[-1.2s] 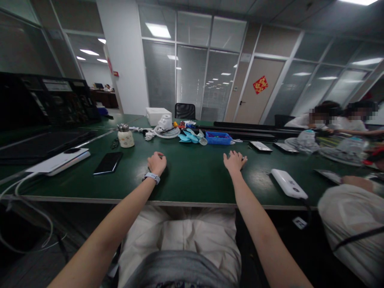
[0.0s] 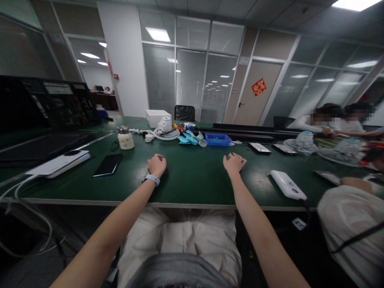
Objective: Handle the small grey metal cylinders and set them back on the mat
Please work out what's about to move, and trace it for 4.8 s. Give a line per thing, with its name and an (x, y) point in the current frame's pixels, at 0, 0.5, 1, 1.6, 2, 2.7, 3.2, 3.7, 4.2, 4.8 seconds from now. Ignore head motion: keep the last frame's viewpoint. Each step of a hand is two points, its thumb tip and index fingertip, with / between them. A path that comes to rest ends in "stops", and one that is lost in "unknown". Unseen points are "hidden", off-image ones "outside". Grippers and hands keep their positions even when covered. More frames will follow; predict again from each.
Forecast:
left hand: (163, 159)/(163, 159) (163, 159)/(163, 159) (163, 160)/(164, 159) (178, 156)/(177, 154) (176, 156)/(177, 155) (171, 154)/(170, 157) (174, 162)/(172, 162) (154, 152)/(158, 158) (157, 153)/(161, 159) (159, 153)/(162, 160)
right hand: (226, 157)/(229, 155) (227, 156)/(230, 154) (240, 161)/(248, 159) (179, 161)/(184, 149) (173, 165)/(179, 150) (177, 163)/(183, 155) (181, 162)/(186, 156) stops

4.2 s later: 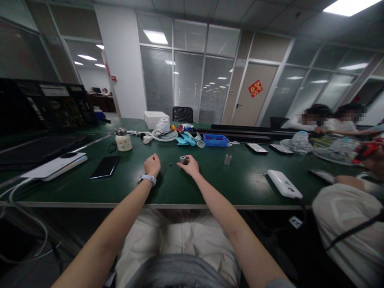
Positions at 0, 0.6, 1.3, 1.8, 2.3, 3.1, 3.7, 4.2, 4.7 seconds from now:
right hand: (178, 164)/(184, 158) (179, 162)/(182, 158) (179, 164)/(185, 159) (181, 160)/(185, 156) (182, 161)/(184, 154) (182, 164)/(186, 151) (183, 164)/(185, 154) stops

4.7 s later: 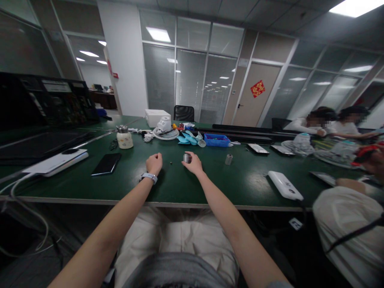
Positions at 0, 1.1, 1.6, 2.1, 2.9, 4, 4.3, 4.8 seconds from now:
grey metal cylinder: (187, 158) (190, 158) (190, 158) (202, 157) (221, 155) (232, 163) stops

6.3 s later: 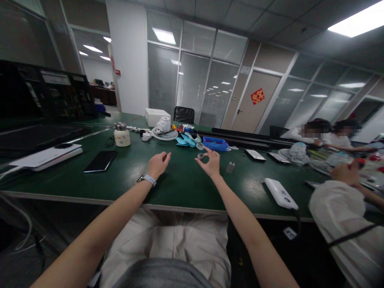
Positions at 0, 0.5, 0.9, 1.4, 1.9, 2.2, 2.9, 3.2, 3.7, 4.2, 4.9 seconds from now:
grey metal cylinder: (201, 158) (173, 163) (175, 163) (177, 163) (179, 161) (188, 160) (190, 163) stops
tiny dark metal cap: hidden hidden hidden hidden (171, 159) (170, 160) (168, 164) stops
left hand: (169, 155)/(168, 158) (174, 159)/(175, 158) (174, 159)/(173, 153) (173, 159)/(175, 154) (170, 157)/(172, 154) (171, 162)/(171, 162) (171, 158)/(170, 159) unknown
right hand: (199, 159)/(204, 147) (172, 165)/(170, 154) (173, 164)/(173, 154) (174, 165)/(173, 159) (175, 161)/(177, 158) (191, 153)/(186, 156) stops

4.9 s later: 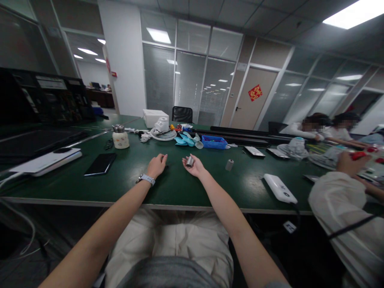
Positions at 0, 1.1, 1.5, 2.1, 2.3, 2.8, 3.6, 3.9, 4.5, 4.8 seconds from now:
left hand: (167, 156)/(166, 159) (167, 156)/(167, 160) (167, 156)/(167, 160) (167, 156)/(167, 160) (167, 156)/(167, 160) (167, 156)/(167, 160) (165, 157)/(167, 158) (162, 159)/(167, 159) stops

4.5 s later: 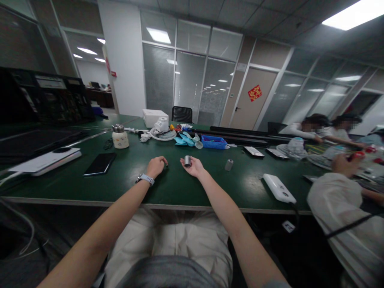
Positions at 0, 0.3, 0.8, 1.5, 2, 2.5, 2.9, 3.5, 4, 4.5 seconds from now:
right hand: (190, 157)/(185, 156) (186, 159)/(184, 157) (192, 154)/(186, 154) (188, 152)/(189, 152) (178, 165)/(180, 157) (182, 163)/(183, 156) (183, 166)/(183, 157) (182, 166)/(184, 157) (182, 167)/(185, 162) (182, 166)/(190, 164)

